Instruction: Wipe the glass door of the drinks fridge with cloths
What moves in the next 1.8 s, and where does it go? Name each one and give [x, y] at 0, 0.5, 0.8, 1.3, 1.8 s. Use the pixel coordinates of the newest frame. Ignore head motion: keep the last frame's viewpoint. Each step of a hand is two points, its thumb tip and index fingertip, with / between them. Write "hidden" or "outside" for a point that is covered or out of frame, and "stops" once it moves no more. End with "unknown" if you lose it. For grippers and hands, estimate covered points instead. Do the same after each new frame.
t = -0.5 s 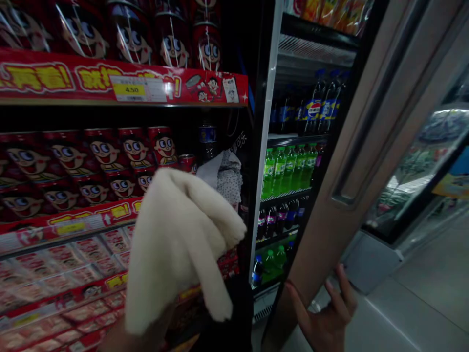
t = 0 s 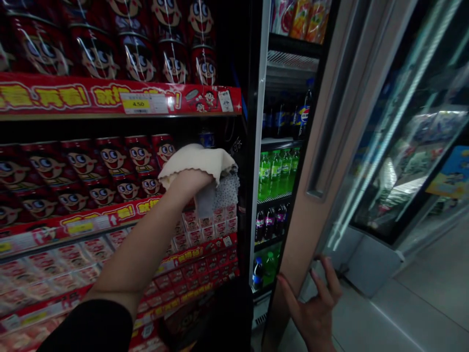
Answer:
cream-white cloth: hidden [201, 161] [198, 171] [201, 172] [210, 175]
right hand: [279, 271]/[317, 271] [278, 271]/[314, 270] [278, 272]/[313, 269] [275, 269]/[308, 266] [272, 268]/[306, 264]

